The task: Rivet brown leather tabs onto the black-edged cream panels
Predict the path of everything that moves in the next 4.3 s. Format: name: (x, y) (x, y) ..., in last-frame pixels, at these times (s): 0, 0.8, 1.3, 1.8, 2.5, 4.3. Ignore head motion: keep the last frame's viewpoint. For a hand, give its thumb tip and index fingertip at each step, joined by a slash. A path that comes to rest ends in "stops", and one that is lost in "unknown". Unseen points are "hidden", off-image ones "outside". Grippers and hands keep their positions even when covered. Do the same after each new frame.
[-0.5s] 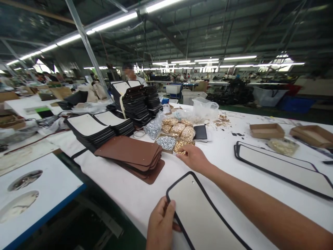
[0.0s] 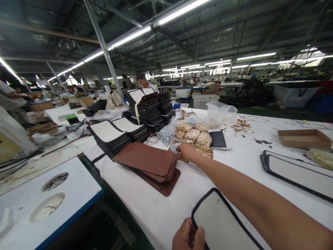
black-edged cream panel with brown back: outside outside outside outside outside (243, 242)
pinch of small silver washers: (177, 150) (199, 177) (202, 175) stops
right hand: (177, 154)/(178, 150) (198, 172)/(196, 174) (213, 176)/(214, 176) (255, 211)/(246, 204) (237, 230)/(235, 231) (231, 239)/(233, 236)

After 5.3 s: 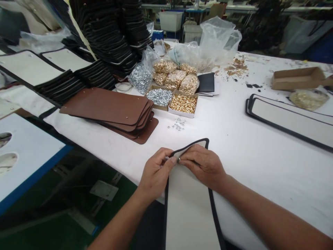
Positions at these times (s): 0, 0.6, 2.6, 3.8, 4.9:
black-edged cream panel with brown back: (190, 205) (192, 206) hidden (95, 105) (95, 105)
black-edged cream panel with brown back: (294, 122) (294, 122) (294, 122) (294, 122) (275, 129)
small metal rivet-setting tool: (179, 160) (179, 159) hidden hidden (293, 110)
right hand: (182, 161)/(178, 161) (182, 158)/(182, 154) (210, 141)/(208, 143) (239, 115)/(235, 116) (284, 109)/(282, 104)

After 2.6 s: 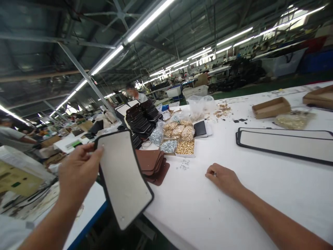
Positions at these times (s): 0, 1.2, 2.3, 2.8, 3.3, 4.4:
black-edged cream panel with brown back: (286, 145) (286, 145) (272, 154) (235, 190) (230, 197) (239, 201)
small metal rivet-setting tool: hidden hidden (272, 136) hidden hidden (202, 209)
right hand: (208, 173)/(209, 176) (224, 149)/(223, 150) (262, 136)/(262, 132) (222, 172)/(217, 171) (191, 197)/(188, 199) (206, 210)/(204, 212)

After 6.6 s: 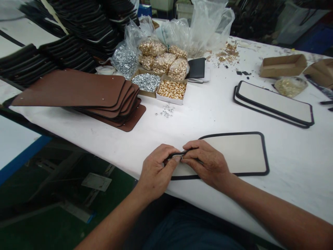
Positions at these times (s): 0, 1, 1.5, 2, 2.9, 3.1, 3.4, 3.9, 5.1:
black-edged cream panel with brown back: (221, 156) (218, 159) (221, 170) (225, 173) (232, 173) (232, 173) (234, 173) (246, 182) outside
left hand: (178, 157)/(183, 155) (176, 163)/(183, 158) (176, 163)/(182, 161) (180, 165)/(185, 163) (183, 160)/(185, 159) (183, 159)/(184, 159) (180, 165)/(185, 160) (191, 196)/(203, 197) outside
right hand: (186, 158)/(183, 160) (185, 159)/(181, 157) (184, 162)/(182, 161) (186, 163)/(188, 165) (187, 156)/(189, 153) (188, 157)/(186, 159) (186, 161)/(186, 152) (206, 184)/(206, 184) outside

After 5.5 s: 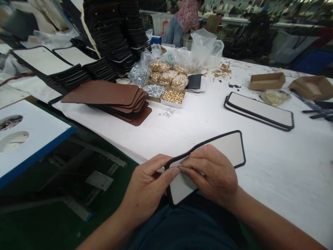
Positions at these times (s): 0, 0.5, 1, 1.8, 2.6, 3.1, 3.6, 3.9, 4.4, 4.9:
black-edged cream panel with brown back: (207, 162) (195, 149) (194, 150) (206, 155) (216, 157) (179, 160) (169, 159) (154, 162) (205, 184) (193, 172)
small metal rivet-setting tool: (181, 165) (172, 150) (172, 152) hidden hidden hidden hidden hidden hidden (198, 212)
left hand: (179, 169)/(184, 165) (170, 151)/(173, 152) (171, 152)/(175, 153) (175, 158)/(180, 154) (176, 157)/(178, 147) (148, 151)/(152, 160) (136, 152)/(139, 152) (125, 145)/(133, 136) (162, 180)/(173, 185) (162, 180)/(178, 190)
right hand: (184, 166)/(183, 168) (174, 150)/(176, 152) (173, 151)/(174, 154) (180, 153)/(178, 154) (183, 146)/(182, 148) (162, 115)/(162, 115) (155, 111)/(156, 113) (150, 111)/(147, 113) (220, 219)/(217, 232) (205, 212)/(202, 217)

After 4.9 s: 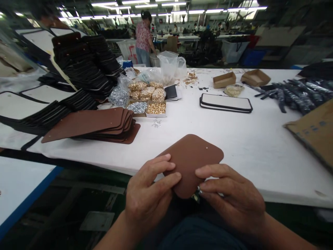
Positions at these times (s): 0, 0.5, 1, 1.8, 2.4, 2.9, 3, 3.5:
black-edged cream panel with brown back: (188, 163) (189, 161) (204, 175) (200, 172) (202, 173) (203, 172) stops
small metal rivet-setting tool: (200, 190) (199, 181) (186, 162) (183, 158) (185, 157) (187, 157) (188, 157) hidden
left hand: (167, 179)/(180, 180) (171, 177)/(182, 177) (181, 160)/(185, 159) (182, 158)/(185, 154) (184, 157)/(187, 152) (186, 157)/(188, 155) (185, 158)/(188, 156) (183, 166)/(190, 157)
right hand: (205, 189)/(202, 191) (205, 180)/(201, 181) (191, 163)/(189, 164) (188, 156)/(186, 158) (189, 156)/(186, 159) (192, 156)/(190, 157) (192, 155)/(191, 157) (197, 155)/(191, 150)

